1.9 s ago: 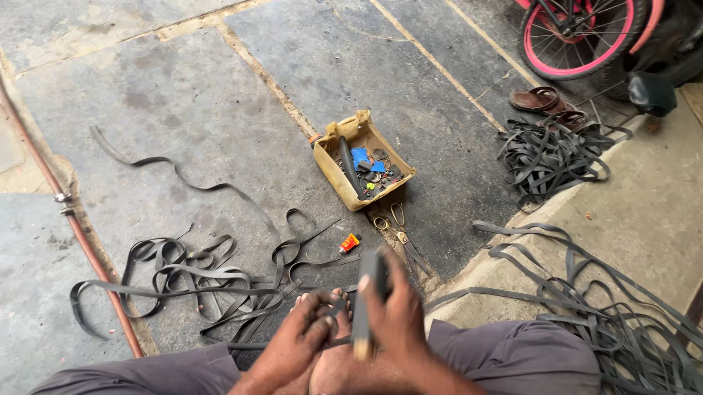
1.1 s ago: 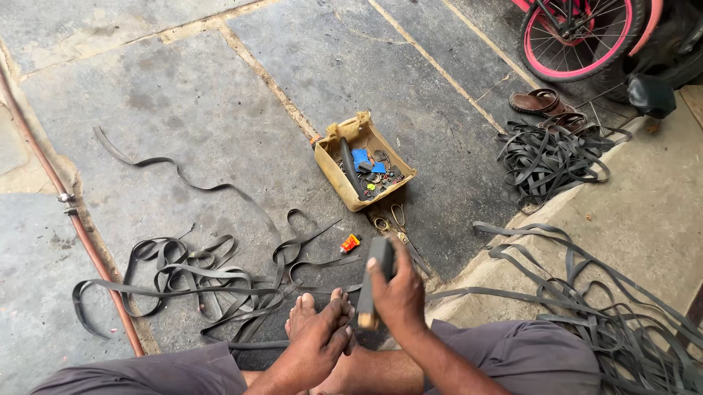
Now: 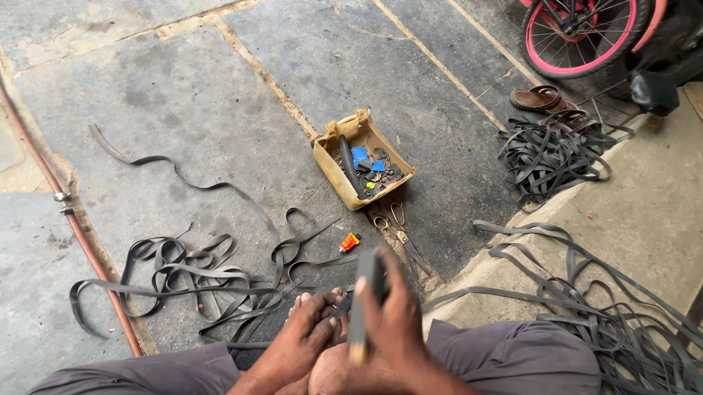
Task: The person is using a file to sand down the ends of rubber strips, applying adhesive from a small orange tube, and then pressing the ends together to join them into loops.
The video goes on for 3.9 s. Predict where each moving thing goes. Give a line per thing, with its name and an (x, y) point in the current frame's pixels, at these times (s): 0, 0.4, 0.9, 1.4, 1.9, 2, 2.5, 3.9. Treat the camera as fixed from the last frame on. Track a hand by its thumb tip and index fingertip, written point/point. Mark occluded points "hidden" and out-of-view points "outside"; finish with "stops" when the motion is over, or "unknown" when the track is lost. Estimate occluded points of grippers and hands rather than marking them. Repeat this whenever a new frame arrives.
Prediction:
dark gray sanding file with wooden core: (365, 304) (374, 283) (371, 284) (326, 298) hidden hidden hidden hidden
long dark rubber strip: (341, 308) (342, 320) (347, 350) (331, 352) (330, 355) (333, 352) (332, 329) (323, 317)
left hand: (333, 325)/(341, 309) (334, 331)/(341, 311) (328, 350)/(331, 328) (305, 319)/(309, 313) (318, 313)/(310, 304) (320, 344)/(320, 335) (322, 330)/(318, 308) (320, 327)/(315, 302)
right hand: (358, 289)/(381, 253) (367, 270)/(391, 240) (367, 264)/(374, 241) (325, 310)/(329, 295) (317, 303)/(327, 308) (312, 297)/(325, 305) (330, 324)/(328, 334) (347, 263)/(354, 248)

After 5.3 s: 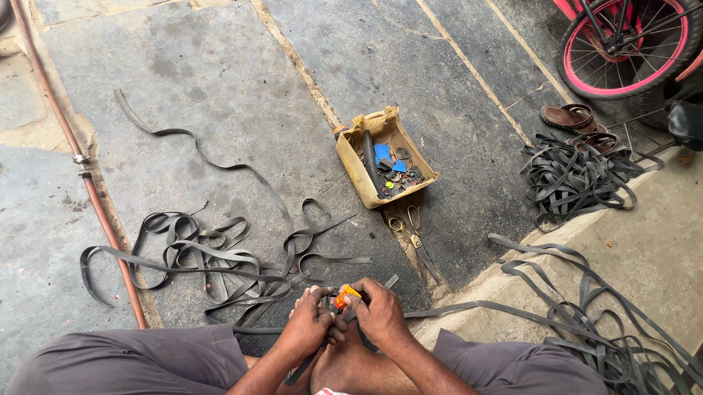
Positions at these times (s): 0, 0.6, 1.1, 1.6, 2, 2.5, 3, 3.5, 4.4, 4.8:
small orange adhesive tube: (346, 295) (343, 297) (349, 289) (349, 289) (364, 286) (371, 217) stops
right hand: (348, 296)/(354, 292) (346, 297)/(352, 294) (347, 291)/(356, 291) (351, 291)/(357, 292) (366, 283)/(374, 285) (386, 256)/(390, 246) (358, 325)/(338, 303) (361, 321)/(339, 302) (358, 314)/(340, 293) (356, 315)/(336, 298)

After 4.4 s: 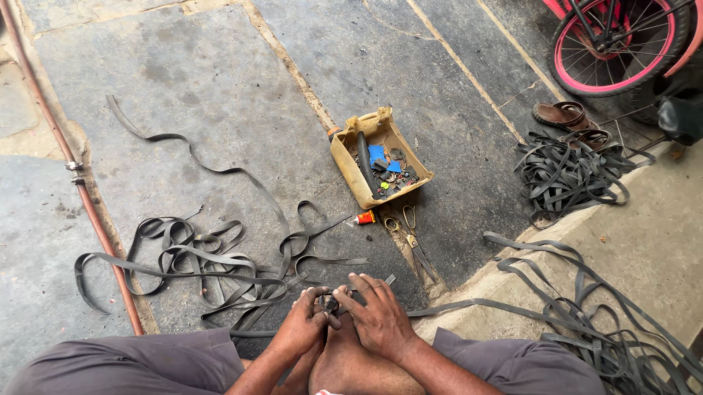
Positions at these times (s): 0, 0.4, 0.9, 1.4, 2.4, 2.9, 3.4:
right hand: (356, 313)/(338, 292) (354, 314)/(334, 298) (358, 316)/(334, 299) (353, 314)/(334, 297) (354, 311)/(334, 295) (384, 271)/(381, 250) (359, 265)/(358, 251)

